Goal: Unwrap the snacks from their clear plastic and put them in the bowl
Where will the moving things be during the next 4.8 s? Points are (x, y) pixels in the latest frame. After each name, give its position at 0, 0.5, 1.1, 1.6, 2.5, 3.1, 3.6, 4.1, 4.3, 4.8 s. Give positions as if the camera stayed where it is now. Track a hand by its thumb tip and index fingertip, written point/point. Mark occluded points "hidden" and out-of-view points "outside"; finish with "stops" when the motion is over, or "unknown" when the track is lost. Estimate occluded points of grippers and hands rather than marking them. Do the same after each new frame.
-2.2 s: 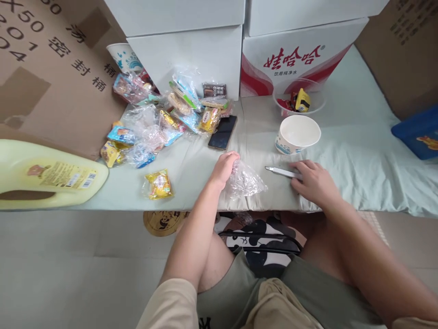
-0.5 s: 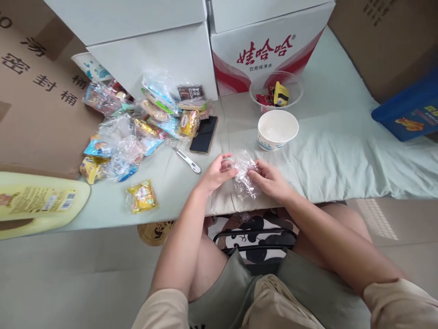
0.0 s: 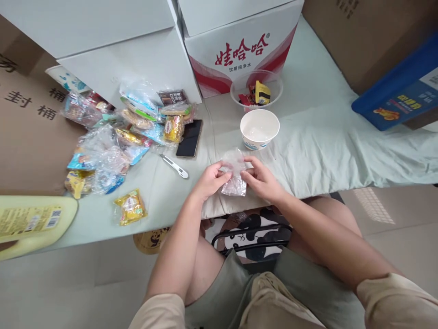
white utility knife: (174, 166) (174, 166) (174, 166) (174, 166) (174, 166) (192, 168) (210, 169) (224, 160) (230, 156) (230, 160)
clear plastic wrap: (234, 174) (243, 178) hidden hidden hidden (257, 131) stops
green-edged cracker packet: (176, 111) (176, 111) (176, 111) (176, 111) (192, 134) (153, 155) (161, 156) (195, 150) (206, 149) (211, 153)
clear plastic wrap: hidden hidden hidden hidden (194, 134) (156, 158) (163, 158) (199, 153) (210, 154) (215, 158)
left hand: (234, 173)/(232, 166) (221, 173)/(226, 171) (220, 170)/(220, 175) (207, 165)/(199, 177) (186, 165)/(191, 157) (149, 158)/(161, 151) (133, 162)/(160, 148) (199, 155)/(191, 142) (212, 156)/(204, 143) (216, 159)/(206, 146)
right hand: (239, 173)/(238, 167) (247, 176)/(256, 162) (253, 128)/(255, 127) (189, 119)/(189, 110) (208, 141)/(206, 139) (202, 181)/(199, 178) (215, 175)/(215, 180) unknown

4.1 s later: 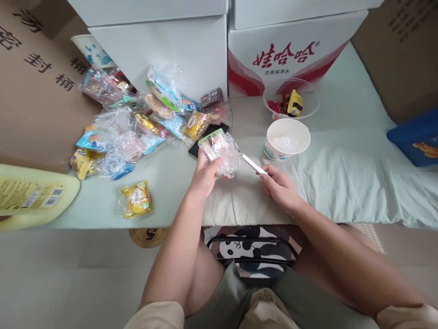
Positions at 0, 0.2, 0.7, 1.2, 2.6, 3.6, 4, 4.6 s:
white utility knife: (247, 167) (255, 164) (255, 168) (261, 162) (246, 170) stops
green-edged cracker packet: (218, 151) (230, 152) (235, 157) (205, 148) (243, 175) (247, 175) (256, 168) (263, 177)
clear plastic wrap: (223, 155) (235, 158) (238, 163) (210, 151) (249, 160) (254, 176) (258, 174) (263, 176)
left hand: (224, 158)/(215, 141) (239, 161)/(229, 145) (240, 164)/(230, 148) (213, 152)/(194, 134) (238, 165)/(236, 153) (250, 167)/(249, 151) (248, 165)/(244, 171) (250, 168)/(243, 171)

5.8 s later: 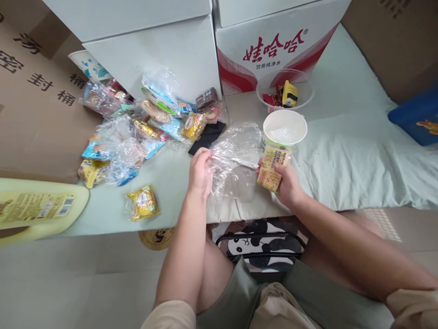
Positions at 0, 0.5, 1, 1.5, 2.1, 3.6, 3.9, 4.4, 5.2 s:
green-edged cracker packet: (273, 167) (256, 171) (248, 171) (298, 121) (287, 85) stops
clear plastic wrap: (234, 161) (254, 175) (255, 172) (254, 165) (245, 178) (249, 177) (249, 177) (252, 182) (249, 179)
left hand: (211, 151)/(207, 158) (249, 167)/(252, 166) (250, 168)/(252, 164) (236, 153)/(241, 156) (240, 165)/(232, 157) (236, 160)/(230, 160) (235, 161)/(233, 162) (240, 167)/(240, 169) (234, 162)/(233, 163)
right hand: (273, 164)/(266, 158) (261, 168)/(253, 165) (260, 177)/(257, 167) (297, 124)/(299, 127) (276, 159)/(274, 155) (261, 168)/(258, 160) (262, 168)/(259, 162) (260, 174)/(257, 172) (265, 169)/(264, 162)

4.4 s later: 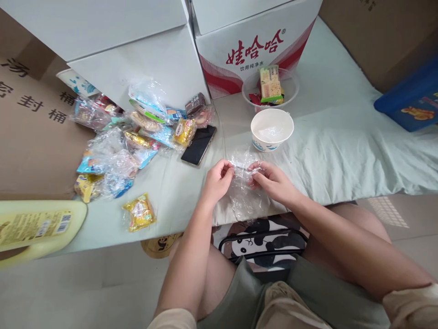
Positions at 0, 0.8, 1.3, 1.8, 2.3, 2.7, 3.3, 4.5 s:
clear plastic wrap: (244, 184) (241, 180) (240, 182) (238, 181) (241, 182) (241, 188) (238, 182) (234, 177)
left hand: (232, 169)/(233, 171) (225, 165)/(224, 166) (216, 159)/(213, 161) (215, 158)/(209, 159) (223, 162)/(223, 163) (235, 172)/(237, 172) (219, 159)/(221, 162) (198, 164)/(194, 156)
right hand: (251, 175)/(248, 173) (254, 169)/(254, 162) (258, 166)/(257, 158) (260, 163)/(259, 153) (259, 165)/(258, 158) (250, 177)/(248, 174) (259, 167)/(257, 155) (268, 161)/(266, 144)

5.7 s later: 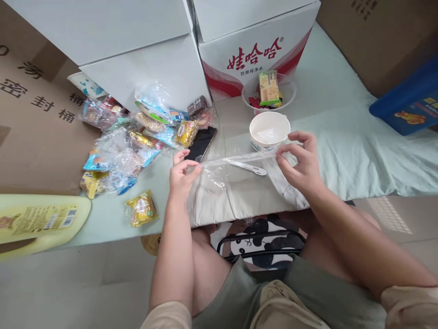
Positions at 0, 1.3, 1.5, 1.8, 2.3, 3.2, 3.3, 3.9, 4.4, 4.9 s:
clear plastic wrap: (240, 168) (243, 189) (243, 195) (243, 184) (239, 162) (244, 172) (244, 172) (243, 171) (238, 168) (237, 170)
left hand: (202, 166)/(197, 168) (212, 159)/(217, 158) (210, 159)/(213, 156) (187, 147)/(206, 148) (224, 162)/(204, 145) (232, 168)/(216, 150) (233, 169)/(217, 150) (233, 170)/(221, 150) (231, 167)/(210, 145) (231, 175)/(219, 151)
right hand: (276, 156)/(276, 158) (251, 177)/(247, 164) (249, 180)/(244, 172) (251, 173)/(246, 159) (257, 165)/(254, 148) (254, 167)/(251, 160) (254, 168)/(250, 161) (253, 168)/(250, 163) (258, 166)/(251, 153) (255, 170)/(252, 169)

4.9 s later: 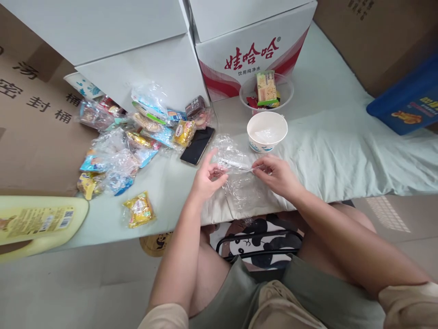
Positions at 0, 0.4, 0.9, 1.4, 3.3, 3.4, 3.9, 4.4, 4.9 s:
clear plastic wrap: (235, 170) (239, 171) (238, 172) (249, 179) hidden hidden hidden hidden hidden
golden snack in clear plastic: (184, 133) (184, 133) (184, 133) (184, 133) (184, 133) (184, 133) (176, 135) (247, 165) (219, 152)
left hand: (229, 175)/(217, 151) (228, 177)/(226, 177) (229, 174)/(227, 167) (215, 170)/(215, 178) (223, 173)/(222, 178) (223, 178)/(213, 188) (221, 180)/(210, 189) (214, 167)/(214, 176) (221, 155)/(217, 147)
right hand: (252, 170)/(250, 169) (255, 174)/(255, 172) (247, 173)/(251, 174) (269, 157)/(256, 174) (245, 98)/(258, 119) (218, 135)/(213, 127) (182, 147)/(174, 137) (243, 161)/(244, 149) (253, 168)/(251, 162)

